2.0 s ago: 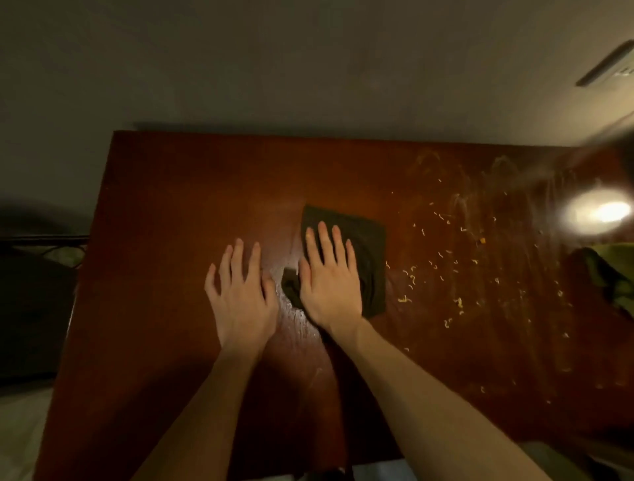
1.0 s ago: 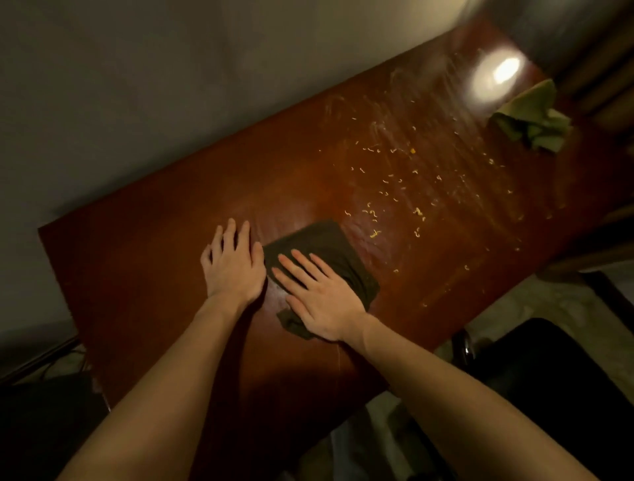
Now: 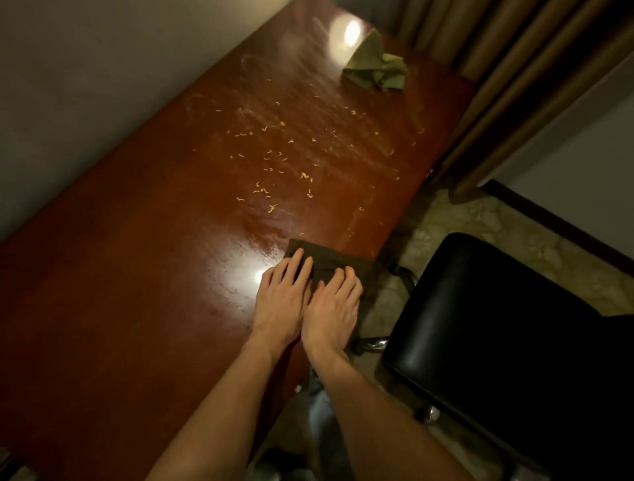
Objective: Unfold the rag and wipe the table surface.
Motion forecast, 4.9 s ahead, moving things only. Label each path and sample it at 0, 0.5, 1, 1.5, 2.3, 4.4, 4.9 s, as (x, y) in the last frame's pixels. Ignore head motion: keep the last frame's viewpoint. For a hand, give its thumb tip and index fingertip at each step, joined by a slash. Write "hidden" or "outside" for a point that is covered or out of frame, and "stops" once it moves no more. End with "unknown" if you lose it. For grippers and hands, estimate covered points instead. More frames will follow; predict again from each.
dark olive rag: (327, 278) (338, 256) (358, 228) (354, 228) (341, 225) hidden (272, 252)
yellow food crumbs: (276, 172) (276, 172) (276, 172) (276, 172) (276, 172) hidden (277, 155)
left hand: (309, 283)/(303, 261) (308, 252)/(304, 235) (275, 253)/(251, 231) (275, 251)/(251, 229) (275, 254)/(251, 232) (177, 214)/(152, 200) (174, 211)/(156, 199)
right hand: (320, 288)/(338, 276) (348, 248)/(362, 248) (342, 211)/(378, 198) (330, 219)/(360, 199) (306, 222)/(333, 195) unknown

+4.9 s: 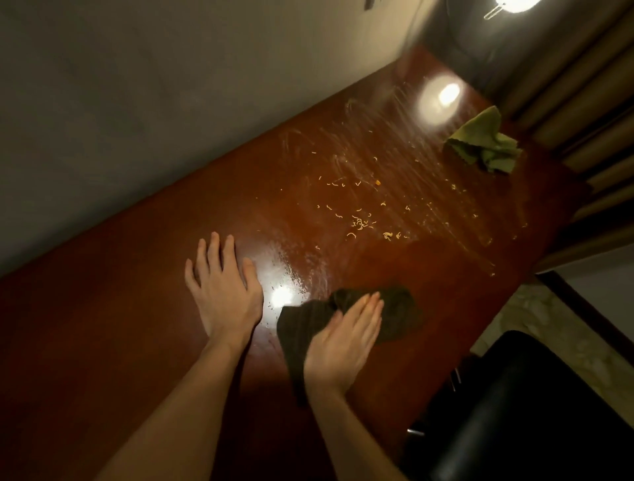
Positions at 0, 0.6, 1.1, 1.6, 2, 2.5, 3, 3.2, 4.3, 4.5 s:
dark olive rag: (339, 327) (261, 303) (259, 234) (313, 239) (303, 230) (271, 192) (287, 142) (299, 146) (319, 150) (331, 122)
yellow food crumbs: (364, 213) (364, 213) (364, 213) (367, 213) (370, 198) stops
left hand: (245, 257)/(226, 237) (224, 264)/(213, 243) (235, 262)/(218, 238) (267, 249)/(248, 234) (291, 239)/(280, 209) (288, 207)/(266, 183) (297, 144)/(281, 124) (302, 152)/(293, 131) (312, 165)/(311, 147) (312, 139)/(322, 113)
right hand: (343, 314)/(369, 298) (246, 305)/(229, 272) (242, 225)/(243, 192) (290, 227)/(297, 194) (283, 198)/(294, 171) (271, 172)/(279, 152) (301, 131)/(282, 114) (306, 139)/(295, 123) (332, 145)/(321, 129) (345, 112)/(334, 99)

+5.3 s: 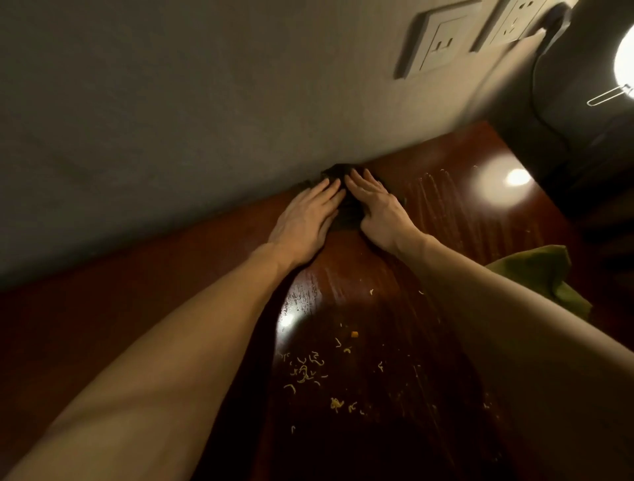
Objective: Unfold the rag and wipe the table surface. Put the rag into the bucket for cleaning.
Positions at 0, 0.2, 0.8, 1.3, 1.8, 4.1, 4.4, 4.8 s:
dark olive rag: (344, 200) (347, 228) (333, 349) (329, 305) (360, 320) (387, 337) (360, 337) (358, 319)
light green cloth: (543, 278) (543, 278) (543, 278) (543, 278) (543, 278) (435, 243) (230, 287) (176, 298)
yellow food crumbs: (318, 373) (318, 373) (326, 399) (332, 398) stops
left hand: (333, 211)/(342, 187) (334, 234)/(346, 214) (315, 358)/(332, 331) (266, 299)/(267, 261) (267, 295)/(269, 259) (439, 213)/(424, 210) (218, 260)/(223, 259) (286, 279)/(293, 247)
right hand: (358, 214)/(349, 174) (355, 238)/(351, 202) (340, 356)/(340, 311) (310, 257)/(357, 239) (327, 284)/(374, 259) (361, 309)/(379, 291) (339, 307)/(366, 284) (323, 295)/(355, 260)

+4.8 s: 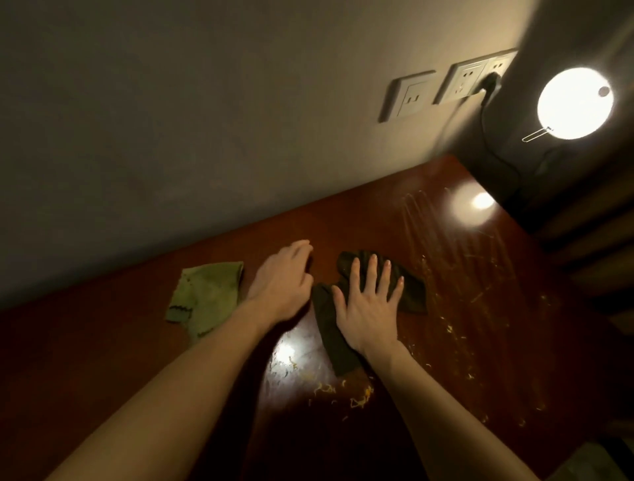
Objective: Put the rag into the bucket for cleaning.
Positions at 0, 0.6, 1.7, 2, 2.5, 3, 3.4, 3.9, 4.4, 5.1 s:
dark olive rag: (364, 305) (394, 265) (430, 240) (428, 200) (450, 239) (473, 242) (472, 228) (474, 235) (460, 233) (456, 279)
left hand: (306, 271)/(309, 247) (351, 230)/(350, 219) (371, 221)/(363, 211) (386, 217)/(381, 198) (391, 216)/(387, 197) stops
right hand: (335, 285)/(359, 259) (365, 246)/(379, 225) (409, 223)/(420, 205) (406, 186)/(415, 171) (422, 221)/(439, 205) (450, 218)/(469, 209) (447, 203)/(471, 196) (446, 211)/(469, 201) (433, 220)/(448, 202) (426, 260)/(440, 240)

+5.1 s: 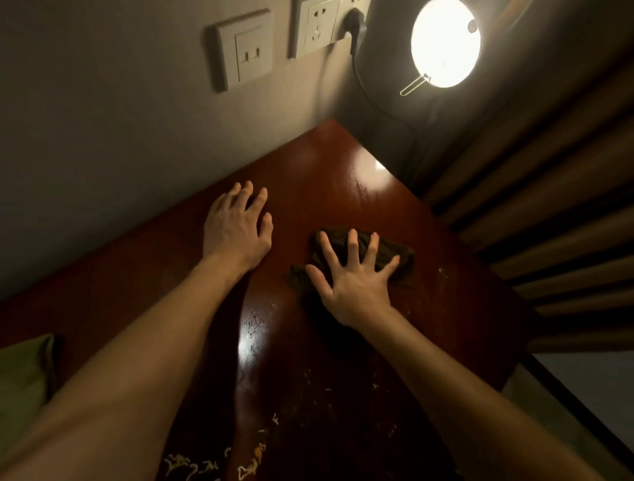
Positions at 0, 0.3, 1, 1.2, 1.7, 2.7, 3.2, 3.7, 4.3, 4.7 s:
dark olive rag: (349, 278) (351, 265) (397, 307) (419, 279) (415, 272) (376, 276) (411, 282) (464, 336) (497, 325) (493, 331)
left hand: (268, 214)/(260, 187) (282, 241)/(278, 206) (291, 256)/(288, 223) (290, 254)/(287, 221) (295, 259)/(293, 226) (287, 253)/(284, 221) (283, 254)/(281, 225) (357, 265)/(365, 232) (412, 298)/(406, 258) (410, 299)/(406, 258)
right hand: (312, 264)/(327, 232) (316, 250)/(334, 222) (367, 288)/(396, 261) (390, 254)/(418, 235) (391, 250)/(415, 232) (348, 269)/(360, 239) (388, 267)/(417, 241) (440, 320)/(463, 294) (479, 302)/(490, 282) (487, 325)/(492, 298)

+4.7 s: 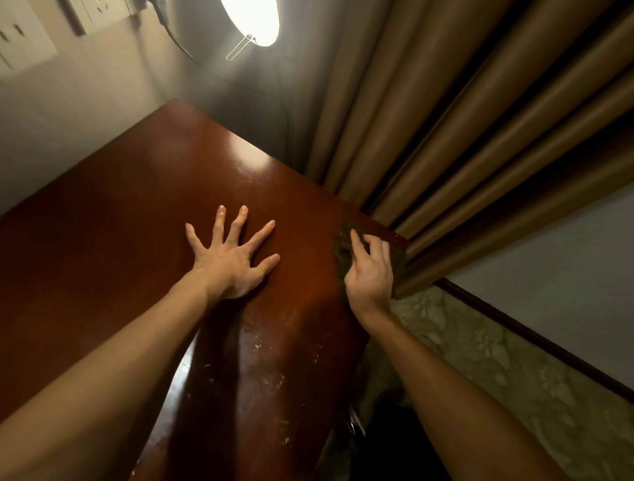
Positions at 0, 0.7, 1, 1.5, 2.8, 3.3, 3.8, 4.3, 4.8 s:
dark olive rag: (367, 262) (365, 294) (372, 272) (354, 303) (229, 327) (264, 311) (259, 430) (295, 447) (179, 429)
yellow food crumbs: (105, 471) (105, 471) (105, 471) (105, 471) (105, 471) (105, 471) (105, 471) (105, 471) (85, 459)
left hand: (279, 253)/(271, 218) (278, 253)/(270, 219) (280, 253)/(272, 220) (236, 245)/(231, 201) (84, 317)/(61, 278) (84, 316)/(61, 278) (58, 340)/(62, 307) (28, 394)/(40, 351) (8, 386)/(29, 347)
right hand: (361, 259)/(360, 233) (352, 281)/(362, 262) (357, 264)/(364, 245) (332, 300)/(339, 275) (200, 333)/(200, 300) (242, 311)/(236, 283) (224, 415)/(246, 376) (268, 442)/(281, 392) (148, 415)/(155, 370)

